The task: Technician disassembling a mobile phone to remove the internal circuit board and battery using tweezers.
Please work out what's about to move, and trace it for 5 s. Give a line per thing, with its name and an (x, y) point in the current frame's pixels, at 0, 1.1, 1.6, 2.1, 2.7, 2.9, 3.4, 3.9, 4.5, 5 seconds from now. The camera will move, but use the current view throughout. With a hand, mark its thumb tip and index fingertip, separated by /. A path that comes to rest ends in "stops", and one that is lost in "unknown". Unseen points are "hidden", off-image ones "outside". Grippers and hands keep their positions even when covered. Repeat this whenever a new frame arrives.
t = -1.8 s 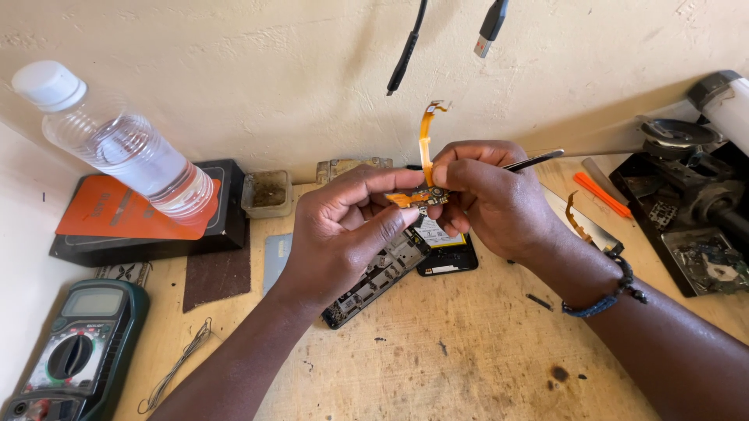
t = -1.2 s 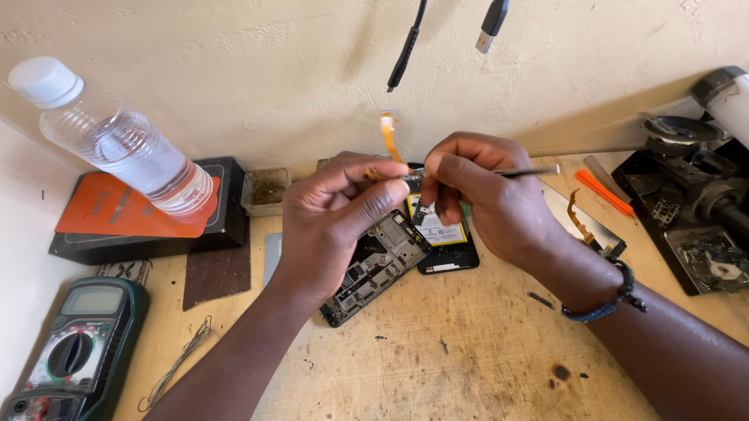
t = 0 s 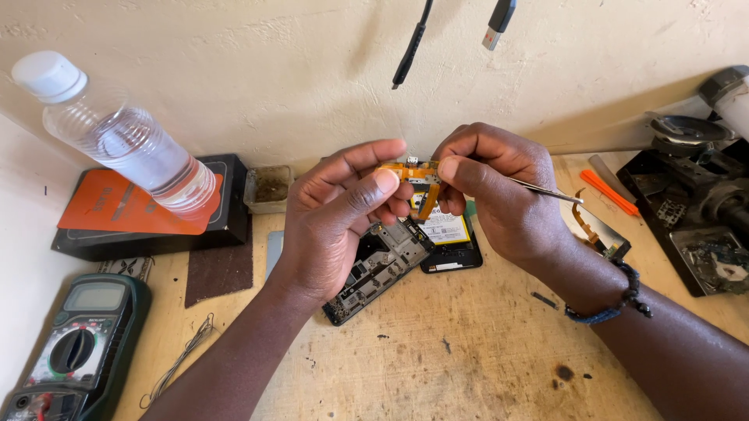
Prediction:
metal tweezers: (527, 186) (525, 191) (522, 187) (502, 177) (518, 169) (526, 154) (558, 136) (523, 162) (473, 193) (497, 171)
small circuit board with orange flex cable: (417, 173) (413, 182) (412, 178) (415, 170) (419, 165) (424, 160) (502, 164) (507, 172) hidden hidden
grey metal phone midframe: (378, 270) (378, 270) (378, 270) (378, 270) (378, 270) (378, 270) (378, 270) (378, 270) (381, 266) (361, 272)
left hand: (386, 181)/(404, 147) (395, 189)/(411, 160) (384, 180)/(401, 155) (388, 181)/(395, 148) (390, 178)/(400, 173) (398, 180)/(401, 157) (402, 218)/(406, 216) (402, 235)/(378, 214) (421, 272)/(379, 216) (400, 253)/(350, 225)
right hand: (444, 165)/(443, 179) (440, 173)/(444, 190) (440, 163)/(438, 182) (427, 174)/(428, 165) (437, 156)/(447, 155) (445, 152)/(454, 145) (529, 153)/(522, 144) (533, 165)/(531, 168) (474, 198)/(482, 205) (466, 191)/(479, 196)

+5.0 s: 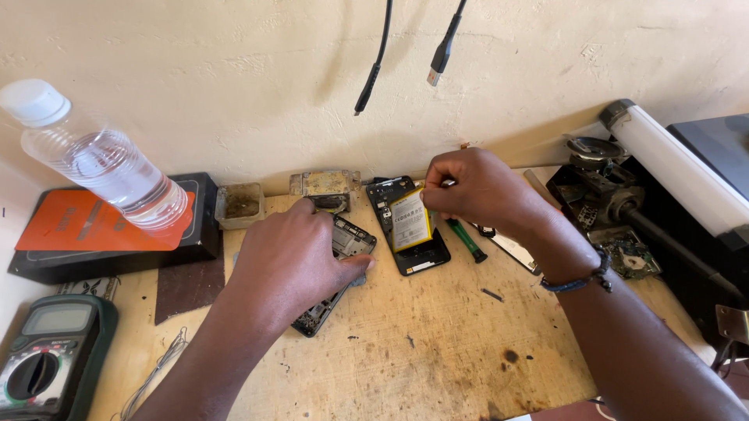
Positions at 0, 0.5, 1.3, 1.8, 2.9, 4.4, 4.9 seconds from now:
metal tweezers: (447, 184) (489, 149) (455, 184) (443, 194) (453, 185) (460, 176) (457, 171)
yellow-edged phone battery: (410, 220) (417, 192) (353, 184) (346, 188) (356, 206) (366, 210) (347, 202)
left hand: (367, 258)/(320, 235) (354, 232)/(326, 226) (351, 184)/(356, 165) (342, 176)/(363, 182) (370, 196)/(380, 183) (377, 199)/(385, 191) (356, 185)/(363, 185)
right hand: (422, 201)/(433, 205) (435, 172)/(437, 173) (390, 179)/(395, 165) (387, 191)/(387, 180) (395, 198)/(391, 175) (405, 186)/(409, 174) (425, 154)/(409, 162)

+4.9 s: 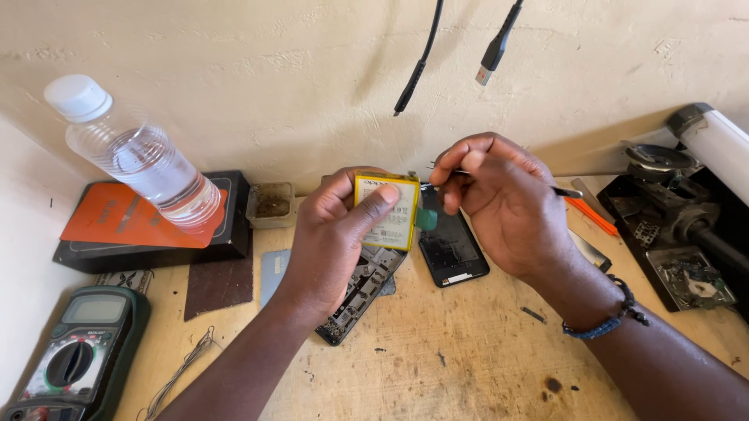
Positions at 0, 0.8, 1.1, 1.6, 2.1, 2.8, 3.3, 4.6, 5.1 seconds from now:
metal tweezers: (506, 180) (482, 189) (481, 190) (469, 212) (459, 226) (454, 234) (458, 225) (455, 236) (480, 211)
yellow-edged phone battery: (385, 212) (374, 218) (371, 218) (369, 219) (366, 219) (368, 218) (365, 218) (372, 217) (365, 214)
left hand: (392, 191)/(399, 191) (392, 194)/(383, 185) (390, 192)/(399, 176) (389, 194)/(396, 177) (386, 190)/(394, 176) (383, 189)/(388, 174) (380, 188)/(390, 173) (384, 208)/(400, 176) (378, 203)/(392, 169)
right hand: (469, 160)/(450, 168) (436, 192)/(427, 176) (436, 187)/(422, 175) (422, 205)/(406, 184) (423, 212)/(402, 193) (419, 218)/(398, 198) (416, 215)/(405, 194) (420, 207)/(412, 194) (443, 183)/(436, 171)

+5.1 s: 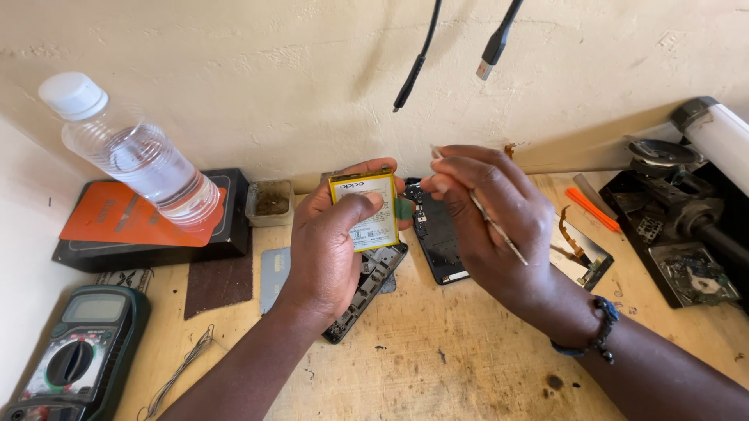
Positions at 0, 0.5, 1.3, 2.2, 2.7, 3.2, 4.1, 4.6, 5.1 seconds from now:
metal tweezers: (481, 207) (481, 206) (486, 175) (490, 168) (487, 206) (492, 179) (446, 244) (445, 250) (447, 254)
yellow-edged phone battery: (365, 210) (391, 200) (403, 198) (403, 217) (398, 217) (387, 210) (393, 224) stops
left hand: (377, 200)/(392, 165) (404, 225)/(392, 157) (417, 211)/(410, 185) (412, 204)/(419, 191) (409, 201)/(395, 227) (394, 192)/(403, 188) (403, 201)/(409, 183) (406, 201)/(382, 239) (400, 202)/(415, 206)
right hand: (443, 179)/(436, 167) (439, 194)/(415, 182) (434, 190)/(442, 170) (440, 186)/(447, 162) (443, 181)/(434, 170) (456, 168)/(441, 140) (409, 224)/(392, 207) (412, 229)/(392, 216) (410, 229)/(390, 219)

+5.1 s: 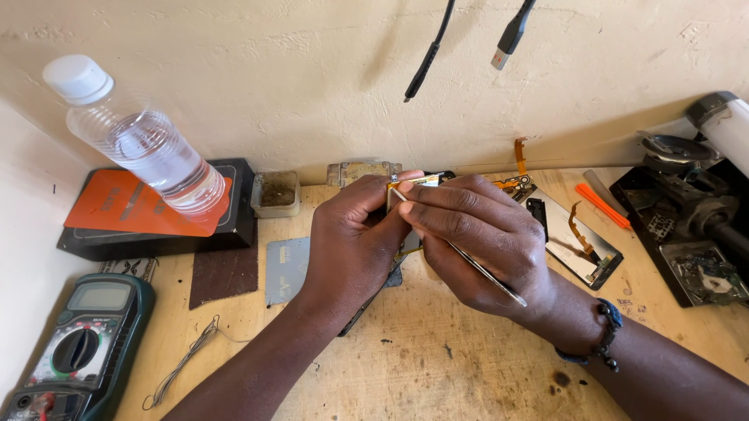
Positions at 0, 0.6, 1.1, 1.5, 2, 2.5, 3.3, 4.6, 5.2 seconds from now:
metal tweezers: (459, 248) (464, 248) (460, 247) (463, 242) (460, 251) (461, 247) (507, 212) (509, 209) (508, 193)
yellow-edged phone battery: (407, 218) (410, 217) (408, 217) (410, 216) (408, 217) (409, 217) (409, 204) (392, 206) (393, 207)
left hand: (410, 194)/(426, 199) (411, 195)/(429, 196) (411, 195)/(429, 184) (417, 193)/(399, 234) (411, 199)/(429, 189) (418, 197)/(428, 180) (417, 192)/(422, 174) (408, 190)/(423, 165) (410, 189)/(426, 163)
right hand: (422, 222)/(402, 211) (428, 224)/(403, 209) (425, 223)/(403, 214) (428, 214)/(410, 203) (418, 223)/(401, 209) (424, 217)/(407, 208) (466, 174)/(454, 163) (460, 174)/(455, 163) (463, 185)/(466, 167)

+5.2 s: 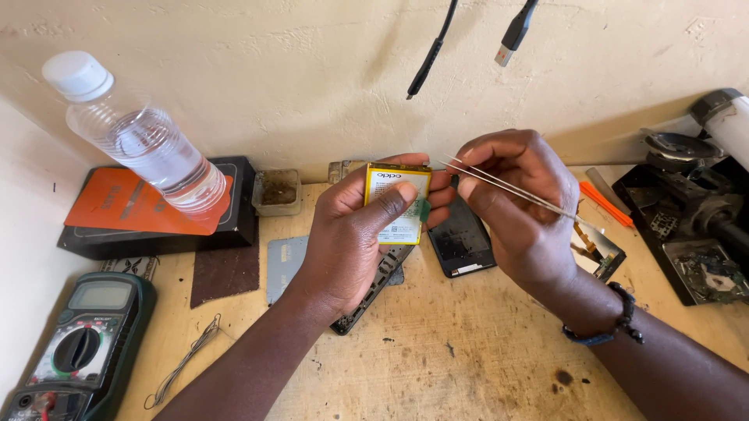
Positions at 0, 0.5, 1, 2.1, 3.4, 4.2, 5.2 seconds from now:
metal tweezers: (513, 191) (504, 191) (466, 232) (463, 234) (472, 237) (490, 213) (481, 221)
yellow-edged phone battery: (396, 205) (393, 204) (403, 214) (421, 231) (408, 224) (408, 229) (400, 258)
left hand: (413, 187)/(429, 161) (412, 185)/(425, 162) (419, 192)/(436, 172) (434, 224)/(439, 243) (425, 213)/(427, 219) (433, 220)/(447, 213) (423, 256)/(426, 241)
right hand: (467, 183)/(470, 164) (459, 186)/(459, 169) (425, 216)/(414, 195) (428, 210)/(412, 199) (424, 217)/(430, 190) (426, 216)/(424, 202) (442, 193)/(425, 195)

